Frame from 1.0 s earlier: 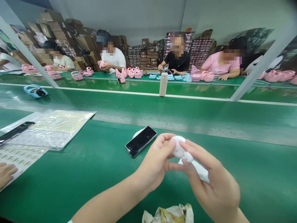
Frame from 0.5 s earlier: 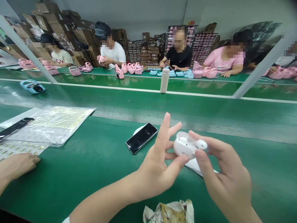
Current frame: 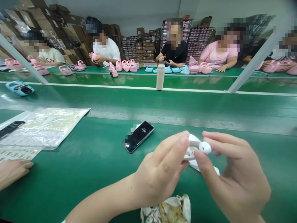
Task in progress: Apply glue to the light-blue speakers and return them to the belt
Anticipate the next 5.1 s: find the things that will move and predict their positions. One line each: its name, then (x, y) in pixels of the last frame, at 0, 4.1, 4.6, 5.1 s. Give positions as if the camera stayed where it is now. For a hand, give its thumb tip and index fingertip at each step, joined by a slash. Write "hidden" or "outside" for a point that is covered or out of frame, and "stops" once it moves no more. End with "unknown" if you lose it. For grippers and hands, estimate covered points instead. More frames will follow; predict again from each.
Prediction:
white earbud charging case: (190, 149) (133, 127) stops
white glue tube: (197, 165) (197, 165) (195, 159) (204, 161)
right hand: (198, 151)/(203, 146) (236, 217)/(228, 213) (199, 165)/(200, 153) (194, 155)/(197, 160)

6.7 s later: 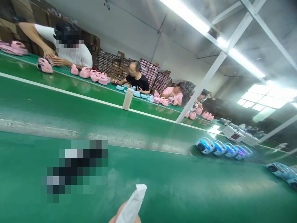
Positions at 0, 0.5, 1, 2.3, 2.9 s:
white glue tube: hidden hidden (186, 194) (189, 153) (198, 146)
crumpled stained rag: hidden hidden (117, 209) (150, 180) (143, 171)

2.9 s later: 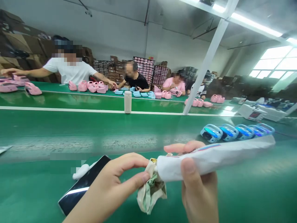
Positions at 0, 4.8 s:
white glue tube: (213, 159) (235, 130)
right hand: (186, 151)/(185, 152) (233, 120)/(218, 122)

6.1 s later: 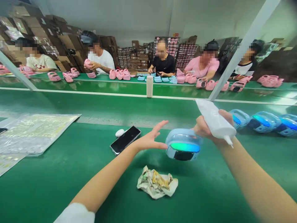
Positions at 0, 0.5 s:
white glue tube: (215, 121) (227, 110)
light-blue speaker with handle: (183, 146) (166, 162)
left hand: (168, 150)/(168, 123) (150, 137)/(165, 138)
right hand: (218, 111)/(211, 134) (251, 93)/(218, 123)

